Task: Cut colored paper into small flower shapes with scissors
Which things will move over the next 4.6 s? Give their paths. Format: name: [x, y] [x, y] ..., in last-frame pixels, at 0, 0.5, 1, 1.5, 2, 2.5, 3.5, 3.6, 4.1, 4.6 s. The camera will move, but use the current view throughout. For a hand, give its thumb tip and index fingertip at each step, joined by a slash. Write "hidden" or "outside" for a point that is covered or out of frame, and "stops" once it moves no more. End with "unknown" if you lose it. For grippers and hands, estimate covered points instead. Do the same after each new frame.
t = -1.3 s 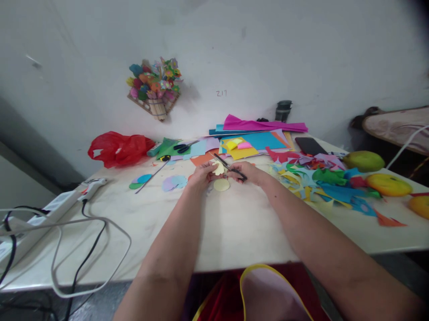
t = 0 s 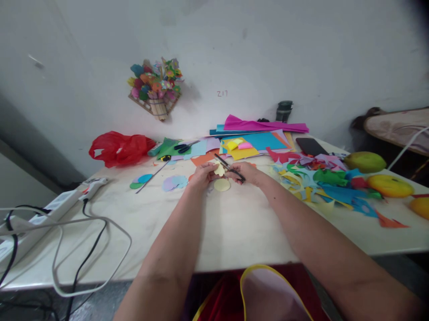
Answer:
black-handled scissors: [229, 169] [230, 169] [230, 169] [230, 169] [230, 169] [235, 161] [235, 161] [233, 165] [233, 167] [232, 169]
left hand: [219, 165]/[217, 167] [218, 165]/[215, 167] [217, 165]/[214, 167] [218, 164]/[213, 167] [220, 163]/[216, 165] [227, 171]/[224, 169] [222, 165]/[219, 164] [222, 165]/[219, 163] [220, 165]/[219, 163] [218, 166]/[216, 164]
right hand: [223, 177]/[228, 175] [224, 175]/[229, 175] [225, 176]/[230, 175] [225, 176]/[230, 175] [225, 176]/[231, 175] [228, 170]/[232, 161] [227, 171]/[230, 167] [227, 171]/[231, 170] [228, 172]/[235, 176] [229, 175]/[235, 177]

